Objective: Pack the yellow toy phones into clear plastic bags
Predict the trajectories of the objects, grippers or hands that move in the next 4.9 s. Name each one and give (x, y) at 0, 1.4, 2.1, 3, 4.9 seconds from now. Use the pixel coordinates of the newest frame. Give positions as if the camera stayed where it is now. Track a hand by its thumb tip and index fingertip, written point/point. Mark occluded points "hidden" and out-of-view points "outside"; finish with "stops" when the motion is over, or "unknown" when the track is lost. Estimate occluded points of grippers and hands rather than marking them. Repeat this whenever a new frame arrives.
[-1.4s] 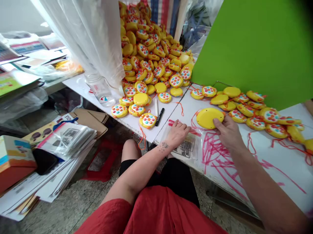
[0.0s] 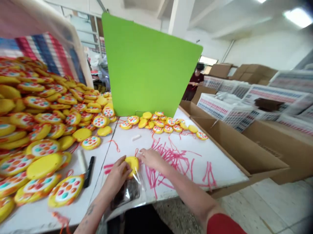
yellow toy phone: (131, 166) (131, 186) (131, 186) (129, 188) outside
clear plastic bag: (127, 185) (128, 190) (128, 189) (127, 190) outside
left hand: (130, 168)/(128, 170) (122, 170)/(124, 163) (120, 174)/(121, 171) (120, 180)/(124, 173) outside
right hand: (137, 154)/(139, 154) (124, 164)/(118, 158) (179, 147)/(177, 146) (136, 164)/(138, 163) unknown

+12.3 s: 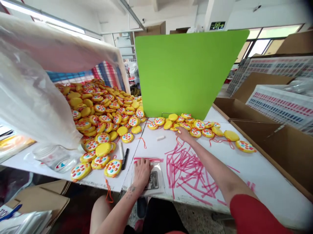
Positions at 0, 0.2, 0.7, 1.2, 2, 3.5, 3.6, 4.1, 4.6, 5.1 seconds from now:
yellow toy phone: (159, 121) (159, 121) (159, 121) (152, 121) (149, 137) (153, 172) (151, 184) (150, 175) (149, 178) (153, 177)
clear plastic bag: (151, 177) (151, 177) (151, 177) (151, 177) (151, 177) (152, 183) (150, 184) (149, 176) (148, 180) (152, 176)
left hand: (151, 166)/(149, 165) (150, 167)/(150, 168) (150, 167)/(150, 170) (149, 169)/(150, 171) (151, 166)/(152, 165) (153, 166)/(152, 167) (153, 165)/(152, 166) (144, 160)/(145, 164) (146, 160)/(147, 157) (147, 163)/(148, 159)
right hand: (176, 132)/(175, 128) (173, 120)/(175, 116) (169, 137)/(168, 129) (150, 124)/(151, 120) (149, 141)/(147, 134) (160, 163)/(158, 153) (159, 160)/(159, 151) (159, 154)/(159, 148) (142, 158)/(137, 152) (161, 152)/(159, 147)

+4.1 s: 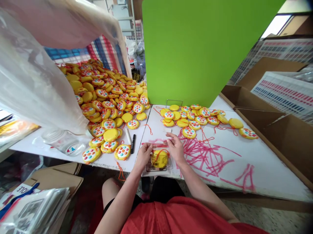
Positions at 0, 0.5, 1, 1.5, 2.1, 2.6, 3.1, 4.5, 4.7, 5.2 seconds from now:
yellow toy phone: (159, 159) (160, 161) (163, 160) (162, 159) (161, 160) (165, 163) (166, 163) (265, 120) (274, 130) hidden
clear plastic bag: (159, 159) (159, 163) (161, 160) (161, 161) (159, 161) (162, 163) (163, 162) (267, 119) (275, 131) hidden
left hand: (154, 146)/(154, 149) (157, 145)/(156, 143) (157, 148)/(157, 145) (155, 151)/(154, 150) (155, 148)/(153, 148) (154, 150)/(156, 147) (154, 148)/(151, 156) (157, 152)/(158, 151) stops
right hand: (168, 140)/(168, 134) (153, 143)/(147, 137) (170, 138)/(168, 133) (234, 153)/(235, 145) (184, 139)/(182, 137) (175, 149)/(173, 147) (187, 138)/(179, 151) (268, 142)/(267, 138) (249, 156)/(254, 152) (206, 129)/(197, 126)

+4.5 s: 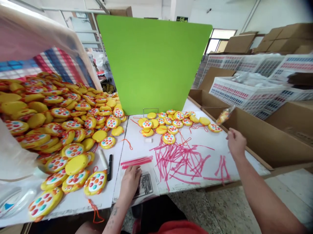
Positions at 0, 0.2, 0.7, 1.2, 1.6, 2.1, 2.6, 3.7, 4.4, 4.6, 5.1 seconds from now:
yellow toy phone: (224, 116) (231, 124) hidden hidden hidden hidden hidden hidden hidden hidden hidden
clear plastic bag: (224, 116) (232, 125) hidden hidden hidden hidden hidden hidden hidden hidden hidden
yellow toy phone: (169, 138) (169, 138) (169, 138) (169, 138) (169, 138) (166, 141) hidden (141, 148) (138, 164) stops
right hand: (230, 135)/(228, 132) (221, 149)/(223, 145) (182, 135)/(174, 133) (252, 138)/(237, 131) (194, 137)/(193, 134) (163, 143)/(164, 134) unknown

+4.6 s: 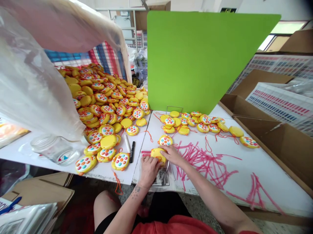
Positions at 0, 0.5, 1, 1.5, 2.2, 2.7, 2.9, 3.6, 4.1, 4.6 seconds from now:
yellow toy phone: (158, 156) (157, 156) (158, 161) (159, 177) (159, 177) (160, 174) (165, 171) stops
left hand: (160, 162)/(158, 163) (161, 162)/(158, 160) (158, 160)/(158, 160) (158, 157)/(158, 157) (152, 160)/(152, 160) (156, 159)/(160, 155) (157, 158)/(157, 154) (157, 162)/(155, 158) stops
right hand: (161, 151)/(158, 148) (155, 150)/(153, 149) (166, 151)/(164, 149) (167, 152)/(164, 144) (165, 155)/(164, 146) (159, 154)/(152, 149) (181, 144)/(180, 140) (252, 159)/(254, 155) (265, 168)/(269, 162) (272, 169)/(273, 159)

